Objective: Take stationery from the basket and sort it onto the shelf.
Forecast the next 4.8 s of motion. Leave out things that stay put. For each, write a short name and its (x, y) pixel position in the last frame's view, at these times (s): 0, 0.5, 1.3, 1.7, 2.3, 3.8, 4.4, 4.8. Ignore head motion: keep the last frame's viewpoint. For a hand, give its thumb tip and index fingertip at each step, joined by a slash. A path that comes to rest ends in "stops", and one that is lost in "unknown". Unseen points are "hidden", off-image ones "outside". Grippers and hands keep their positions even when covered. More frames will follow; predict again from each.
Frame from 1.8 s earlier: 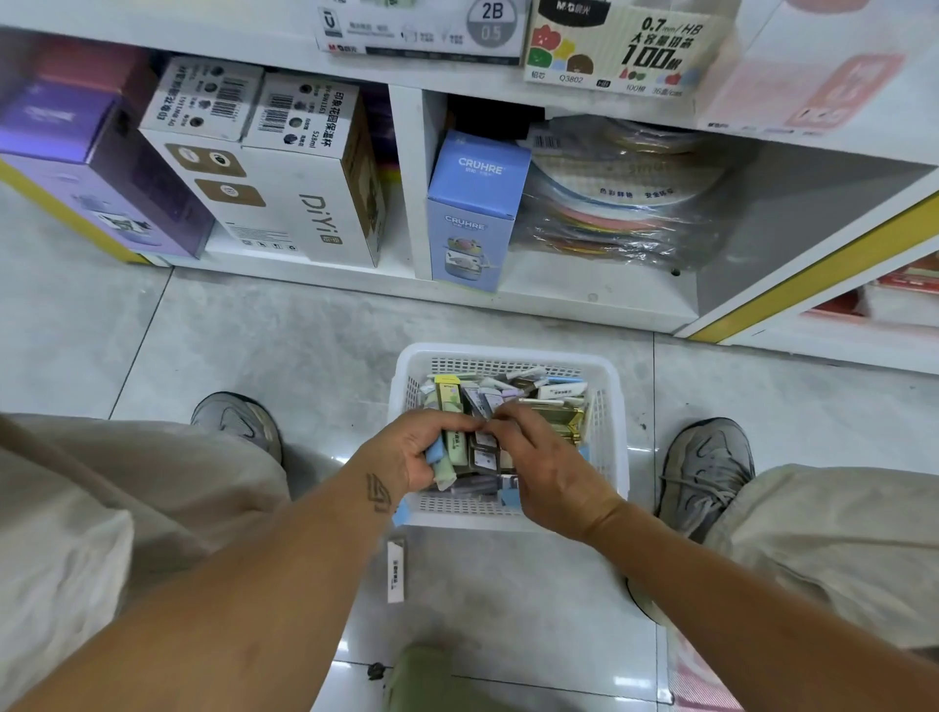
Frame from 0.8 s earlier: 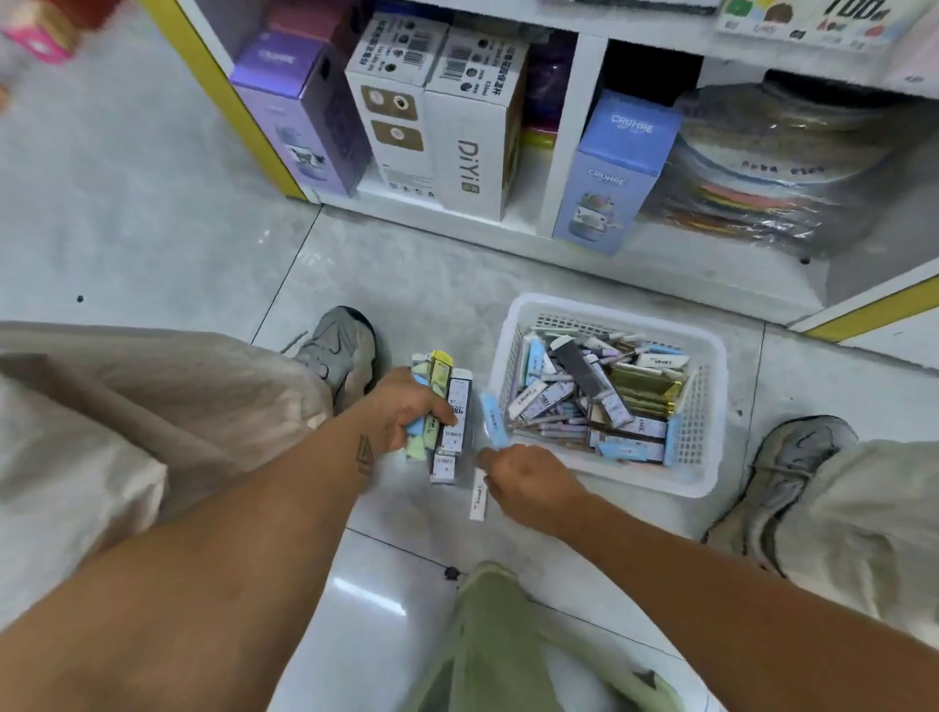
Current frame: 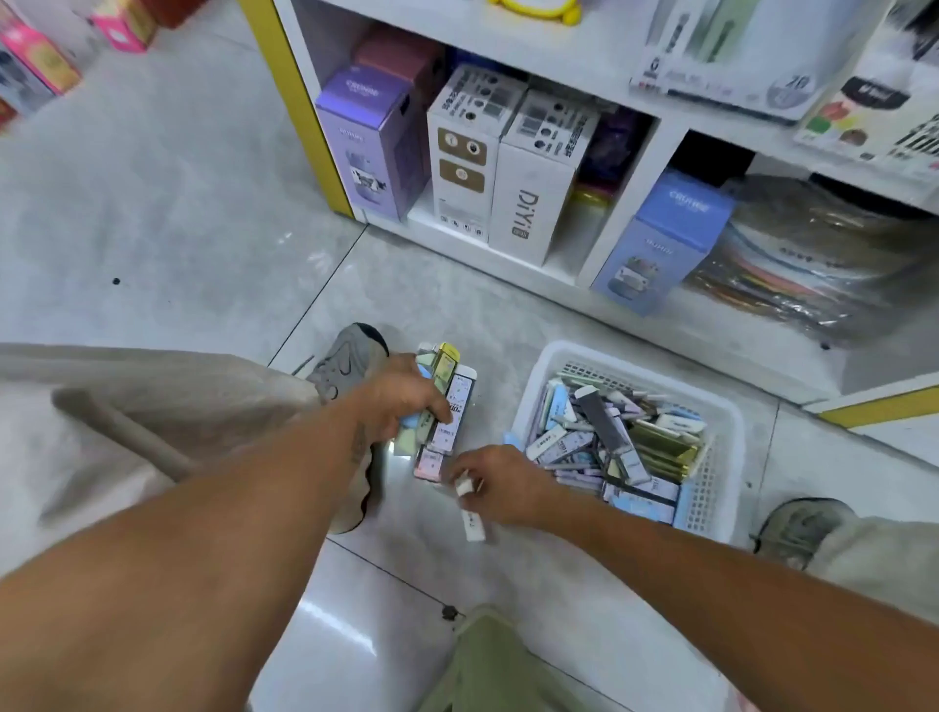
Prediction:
small white lead refill case: (469, 511) (774, 67) outside outside outside hidden hidden hidden
bunch of assorted lead refill cases: (437, 408) outside outside outside outside outside outside outside
dark lead case with white cap: hidden hidden hidden hidden hidden (910, 14) outside outside
lead case with yellow cap: (443, 373) outside outside outside outside outside outside outside
left hand: (447, 430)/(446, 402) (660, 30)/outside outside outside outside outside outside outside
right hand: (466, 501)/(449, 479) (853, 39)/(855, 15) outside outside outside outside outside outside

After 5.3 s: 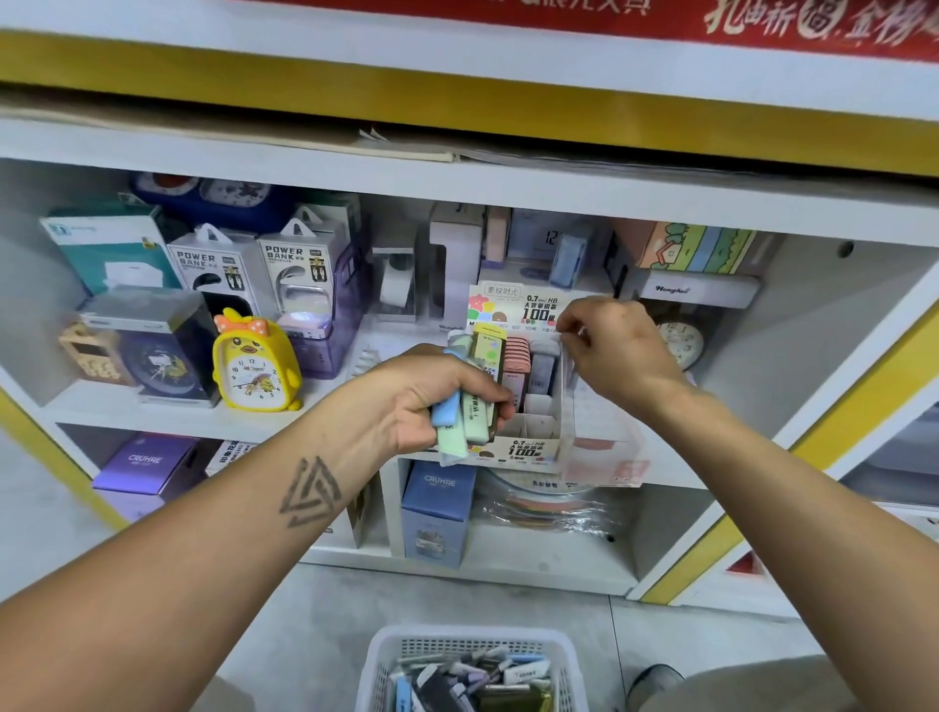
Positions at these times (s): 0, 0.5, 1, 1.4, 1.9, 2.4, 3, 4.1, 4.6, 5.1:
bunch of assorted lead refill cases: (467, 396) (448, 394) (406, 378) (416, 378) (417, 380) (420, 379) (404, 383) (456, 397) (470, 401) (443, 399)
lead case with yellow cap: (487, 360) (499, 352) (489, 337) (478, 348) (477, 352) (476, 367) hidden hidden hidden (481, 359)
dark lead case with white cap: hidden hidden (421, 358) (436, 356) (437, 361) (441, 361) (493, 338) (555, 346) (541, 375) hidden
dark lead case with white cap: hidden hidden hidden hidden hidden hidden hidden hidden (501, 384) (560, 347)
left hand: (501, 412)/(505, 390) (485, 386)/(496, 375) (423, 375)/(428, 368) (437, 379)/(442, 373) (437, 381)/(442, 372) (441, 383)/(449, 372) (431, 372)/(437, 366) (488, 390)/(493, 375) (504, 402)/(513, 379) (480, 396)/(484, 382)
right hand: (568, 327)/(559, 327) (515, 328)/(526, 325) (509, 311)/(509, 300) (498, 312)/(486, 301) (496, 321)/(488, 314) (502, 344)/(504, 358) (527, 295)/(526, 293) (564, 317)/(567, 306) (528, 330)/(524, 333) (560, 313)/(561, 302)

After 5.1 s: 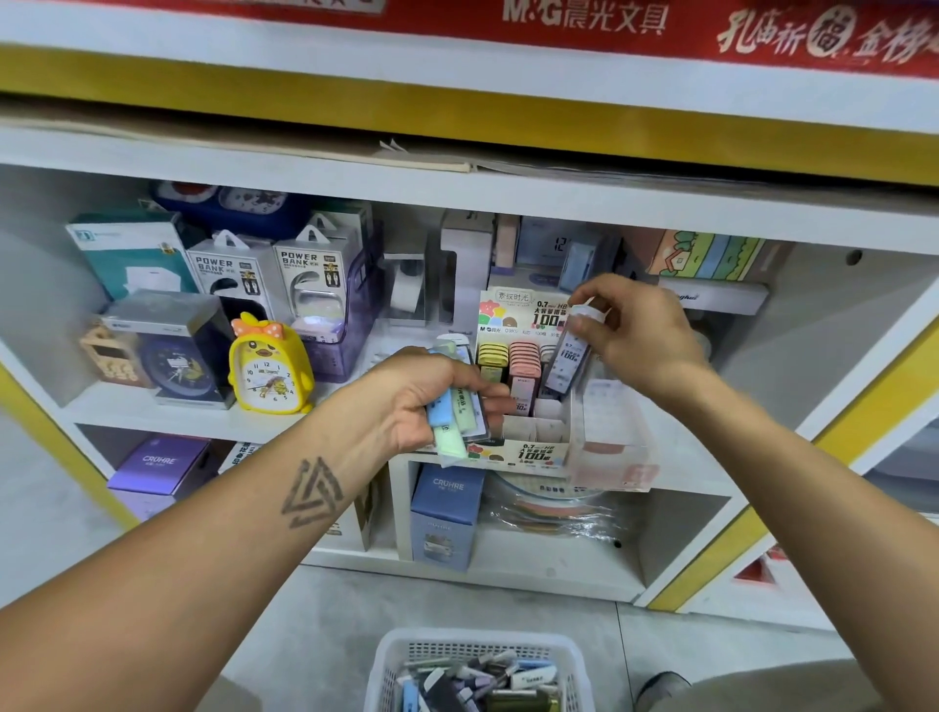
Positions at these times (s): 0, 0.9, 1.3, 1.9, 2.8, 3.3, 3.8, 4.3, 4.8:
bunch of assorted lead refill cases: (455, 402) (477, 411) (458, 416) (478, 405) (325, 383) (309, 390) (322, 367) (294, 337) (322, 358)
dark lead case with white cap: hidden (509, 393) (566, 363) hidden hidden (547, 385) stops
small green lead refill case: hidden hidden hidden (502, 395) (431, 356) (395, 377) hidden hidden hidden
small green lead refill case: hidden hidden hidden (473, 436) (332, 410) (320, 401) (332, 378) (385, 356) (398, 372)
small blue lead refill case: hidden hidden hidden (458, 408) (318, 364) (301, 377) (308, 353) (300, 349) (325, 359)
left hand: (491, 400)/(495, 386) (516, 395)/(529, 377) (505, 377)/(500, 382) (516, 393)/(540, 383) (343, 349)/(331, 340) (307, 374)/(310, 352) (319, 340)/(323, 322) (310, 319)/(320, 322) (318, 366)/(333, 343)
right hand: (570, 319)/(571, 308) (524, 342)/(523, 332) (575, 331)/(569, 320) (517, 343)/(514, 350) (446, 327)/(442, 322) (416, 359)/(408, 357) (360, 357)/(357, 364) (414, 340)/(414, 324) (412, 348)/(410, 344)

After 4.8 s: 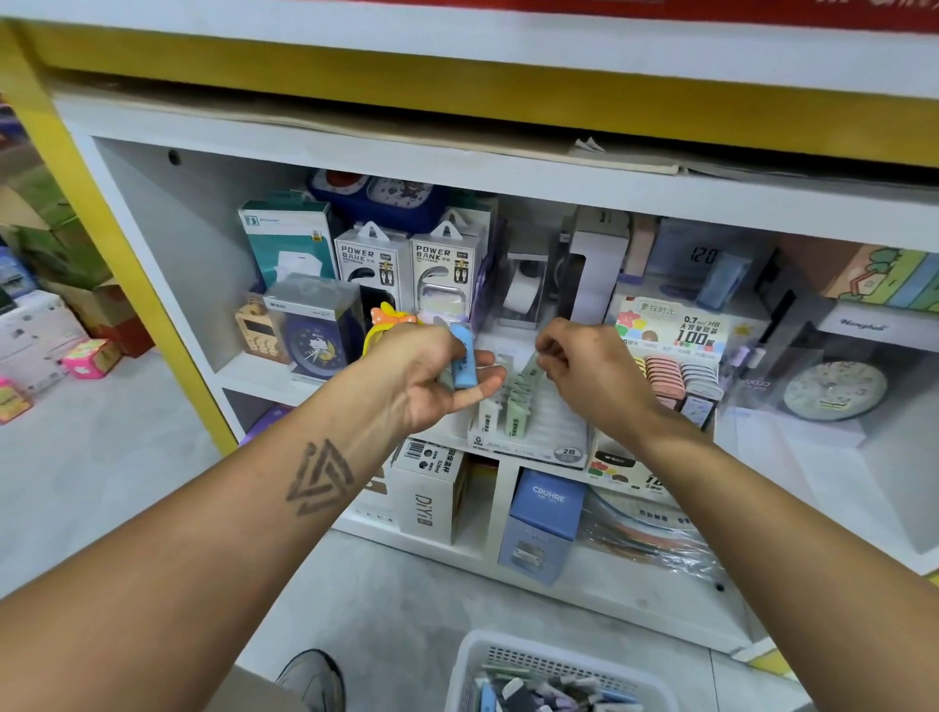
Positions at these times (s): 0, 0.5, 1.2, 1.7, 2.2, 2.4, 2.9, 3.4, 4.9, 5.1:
small blue lead refill case: (464, 357) (477, 360) (519, 345) (530, 338) (548, 411) (549, 415) (545, 427) stops
small green lead refill case: hidden (457, 339) (474, 334) (495, 362) (519, 393) (520, 393) (524, 376) (544, 369) (528, 373) (528, 375)
left hand: (457, 363)/(469, 340) (469, 365)/(487, 351) (479, 369)/(490, 363) (466, 384)/(483, 389) (484, 394)/(503, 405) (486, 396)/(505, 404) (500, 388)/(509, 404) (515, 373)/(537, 385) (515, 412)/(520, 385) (512, 411)/(521, 385)
right hand: (544, 353)/(542, 349) (541, 362)/(535, 368) (542, 321)/(540, 315) (551, 320)/(547, 312) (564, 388)/(554, 382) (562, 396)/(554, 392) (556, 391)/(536, 381) (571, 347)/(574, 350) (542, 356)/(538, 354) (554, 364)/(537, 363)

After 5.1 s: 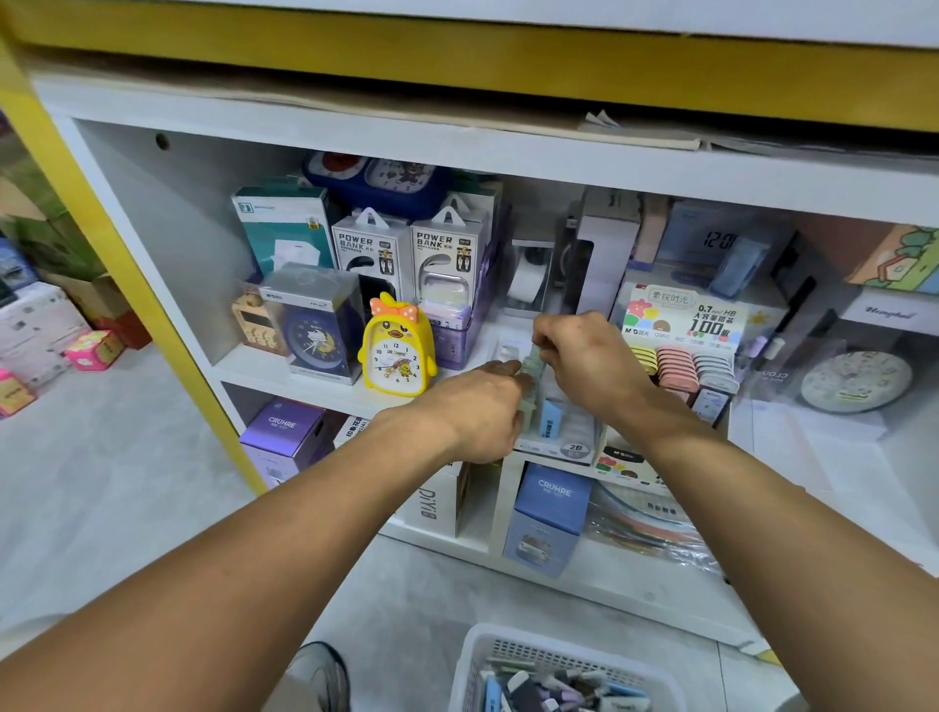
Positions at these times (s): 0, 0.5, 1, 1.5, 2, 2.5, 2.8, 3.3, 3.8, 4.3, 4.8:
bunch of dark lead refill cases: hidden hidden hidden hidden hidden hidden hidden outside (591, 672) (592, 622) (593, 456)
small blue lead refill case: hidden hidden hidden hidden hidden hidden hidden hidden (614, 699) (607, 671) (721, 473)
left hand: (516, 405)/(526, 377) (508, 419)/(522, 410) outside outside outside outside outside outside outside/(606, 704) (624, 697)/(634, 653) (634, 506)/(629, 489)
right hand: (560, 356)/(542, 355) (598, 404)/(561, 399) outside outside outside outside outside outside outside (625, 652)/(629, 630) (720, 467)/(725, 450)

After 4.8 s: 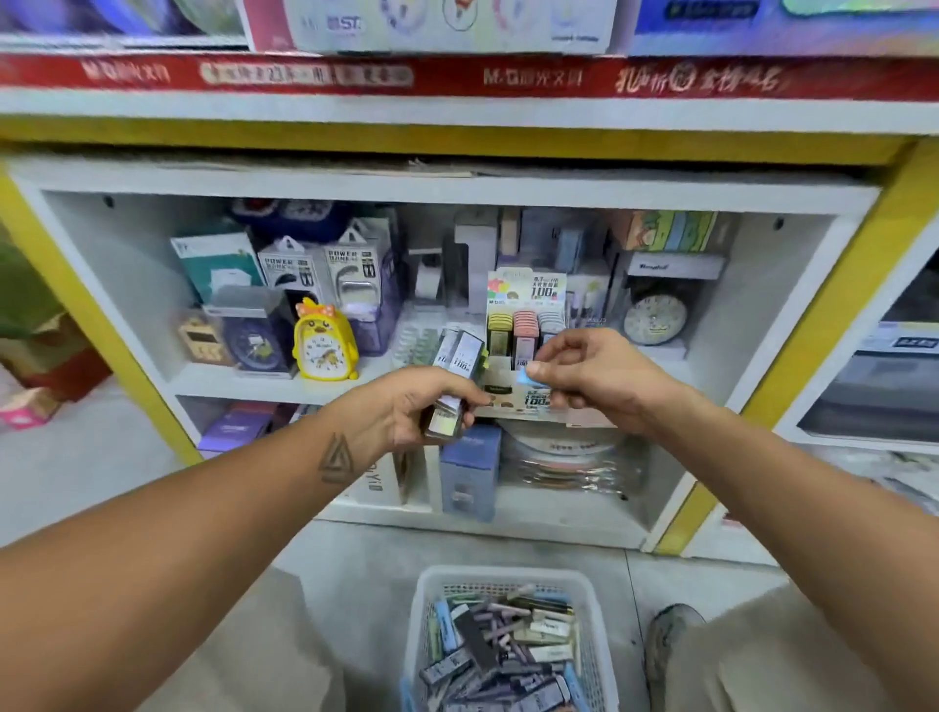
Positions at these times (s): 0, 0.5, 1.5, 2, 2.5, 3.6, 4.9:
bunch of dark lead refill cases: (453, 379) (393, 322) (385, 316) (421, 323) (479, 324) (495, 348) (421, 330)
small blue lead refill case: (533, 376) (468, 328) (443, 353) hidden hidden hidden hidden
dark lead case with white cap: hidden (398, 300) (391, 292) (429, 301) (516, 317) (550, 350) hidden
dark lead case with white cap: hidden (378, 297) (372, 290) (411, 297) (472, 304) (533, 332) (546, 353)
lead case with yellow cap: hidden hidden hidden hidden (483, 337) (494, 353) (501, 322)
left hand: (484, 408)/(478, 396) (428, 340)/(424, 334) (421, 337)/(411, 329) (459, 340)/(451, 331) (500, 316)/(504, 321) (514, 326)/(520, 332) (433, 324)/(438, 324)
right hand: (528, 371)/(535, 362) (488, 317)/(483, 312) (455, 346)/(445, 344) (435, 292)/(448, 298) (513, 302)/(516, 291) (548, 304)/(550, 298) (509, 300)/(509, 292)

